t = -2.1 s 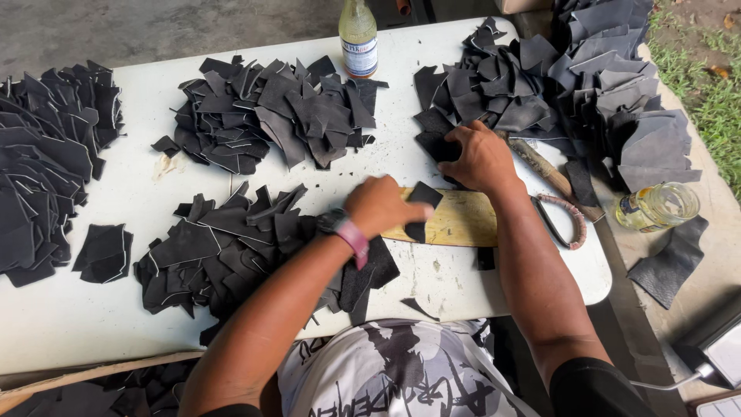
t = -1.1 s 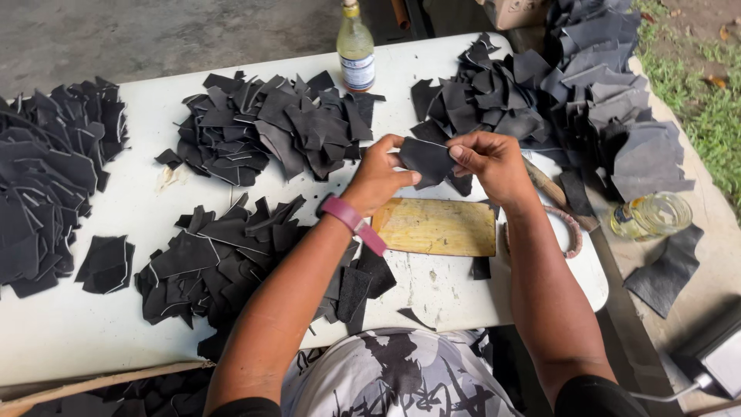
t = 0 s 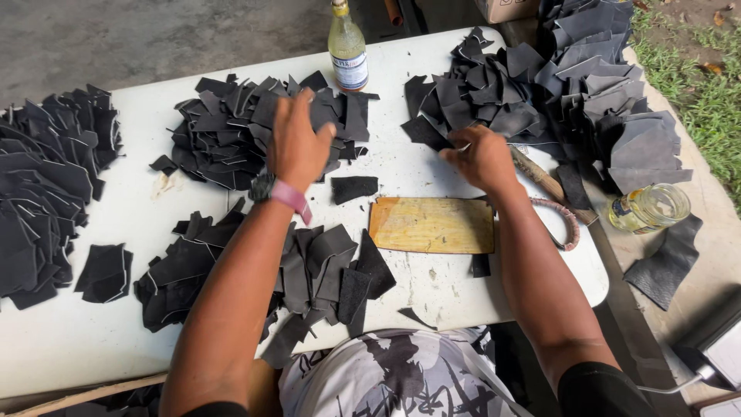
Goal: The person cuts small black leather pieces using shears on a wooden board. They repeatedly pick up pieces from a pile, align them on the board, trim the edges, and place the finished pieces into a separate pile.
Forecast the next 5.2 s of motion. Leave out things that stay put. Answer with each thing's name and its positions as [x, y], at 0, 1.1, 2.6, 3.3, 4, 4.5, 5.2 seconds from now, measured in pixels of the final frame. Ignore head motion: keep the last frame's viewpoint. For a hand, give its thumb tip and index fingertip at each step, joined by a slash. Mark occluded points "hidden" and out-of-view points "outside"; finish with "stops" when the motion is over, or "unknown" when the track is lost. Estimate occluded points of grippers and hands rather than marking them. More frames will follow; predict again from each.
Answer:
yellow wooden board: [432, 225] [432, 225] [415, 201] [411, 215] stops
shears with wrapped handle: [536, 210] [505, 199] [513, 200] stops
long dark leather strip: hidden [416, 227] [399, 201] [342, 158] stops
narrow black leather strip: [480, 264] [480, 264] [480, 264] [459, 240] [395, 200] [394, 188] [498, 186]
left hand: [336, 133]/[321, 108] [396, 231]/[385, 236] [394, 218]/[387, 240] [379, 265]/[371, 257] [391, 194]/[399, 180] [386, 185]/[390, 177] [401, 240]/[407, 210]
right hand: [443, 154]/[453, 135] [487, 227]/[484, 182] [451, 202]/[456, 178] [471, 250]/[458, 239] [427, 216]/[423, 208] [443, 199]/[435, 172] [511, 183]/[504, 168]

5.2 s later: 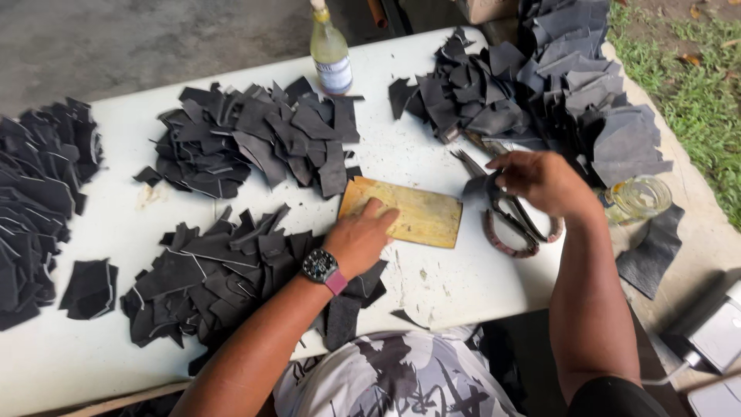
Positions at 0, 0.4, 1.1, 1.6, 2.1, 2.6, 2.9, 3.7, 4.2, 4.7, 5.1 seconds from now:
yellow wooden board: [401, 213] [411, 207] [406, 209] [410, 206] [413, 208] [413, 208] [413, 208] [413, 208] [413, 208] [417, 211] [420, 217]
narrow black leather strip: [482, 186] [476, 170] hidden hidden hidden hidden hidden hidden hidden hidden hidden
tapered dark leather piece: hidden hidden hidden hidden hidden hidden [372, 107] [363, 94] [374, 106] [394, 133] [399, 197]
left hand: [391, 242]/[397, 212] [411, 244]/[413, 215] [381, 288]/[387, 282] [380, 236]/[395, 212] [339, 158]/[336, 135] [396, 279]/[390, 223] [348, 297]/[343, 249] [388, 117]/[384, 101] [378, 129]/[369, 121] [387, 157]/[383, 149] [392, 211]/[381, 214]
right hand: [498, 182]/[491, 167] [504, 180]/[495, 171] [366, 174]/[361, 142] [462, 137]/[475, 94] [419, 131]/[418, 84] [437, 86]/[423, 71] [418, 178]/[401, 164] [420, 157]/[409, 127] [424, 195]/[426, 158] [420, 209]/[423, 180] [418, 201]/[419, 184]

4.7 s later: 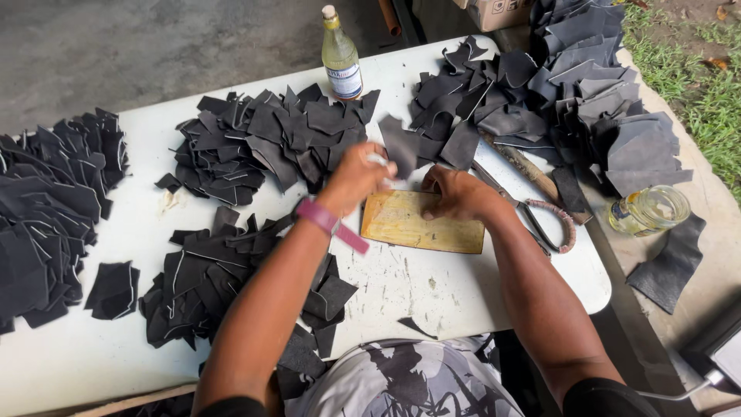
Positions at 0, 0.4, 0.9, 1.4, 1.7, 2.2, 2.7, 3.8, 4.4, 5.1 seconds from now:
yellow wooden board: [423, 221] [425, 227] [412, 208] [411, 208] [408, 207] [403, 205] stops
tapered dark leather piece: [401, 145] [405, 207] [431, 157] [408, 199] [414, 212] [399, 206] [395, 204] [397, 204] [397, 206] [394, 209]
left hand: [393, 168]/[390, 160] [398, 221]/[387, 224] [377, 200]/[379, 189] [373, 208]/[376, 188] [372, 204]/[376, 188] [380, 211]/[374, 187] [377, 213]/[376, 189] [382, 211]/[375, 190] [378, 214]/[376, 190] [375, 212]/[375, 189]
right hand: [427, 219]/[429, 190] [424, 211]/[425, 195] [447, 162]/[454, 155] [420, 203]/[415, 177] [423, 215]/[402, 182] [404, 204]/[402, 167] [417, 202]/[421, 165] [418, 188]/[427, 162] [416, 209]/[421, 169] [413, 208]/[418, 169]

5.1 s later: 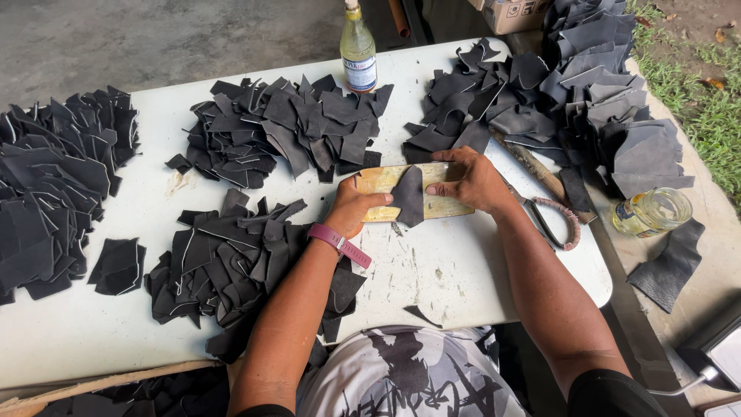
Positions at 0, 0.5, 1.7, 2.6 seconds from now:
yellow wooden board: [416, 192] [415, 190] [434, 219] [434, 219]
shears with wrapped handle: [527, 203] [527, 203] [520, 205] [501, 211]
irregular black leather piece: hidden hidden [387, 153] [432, 149]
left hand: [389, 199]/[389, 177] [392, 193]/[387, 171] [383, 162]/[372, 139] [424, 164]/[424, 144]
right hand: [427, 195]/[433, 159] [426, 197]/[435, 158] [538, 238]/[551, 207] [469, 223]/[476, 239]

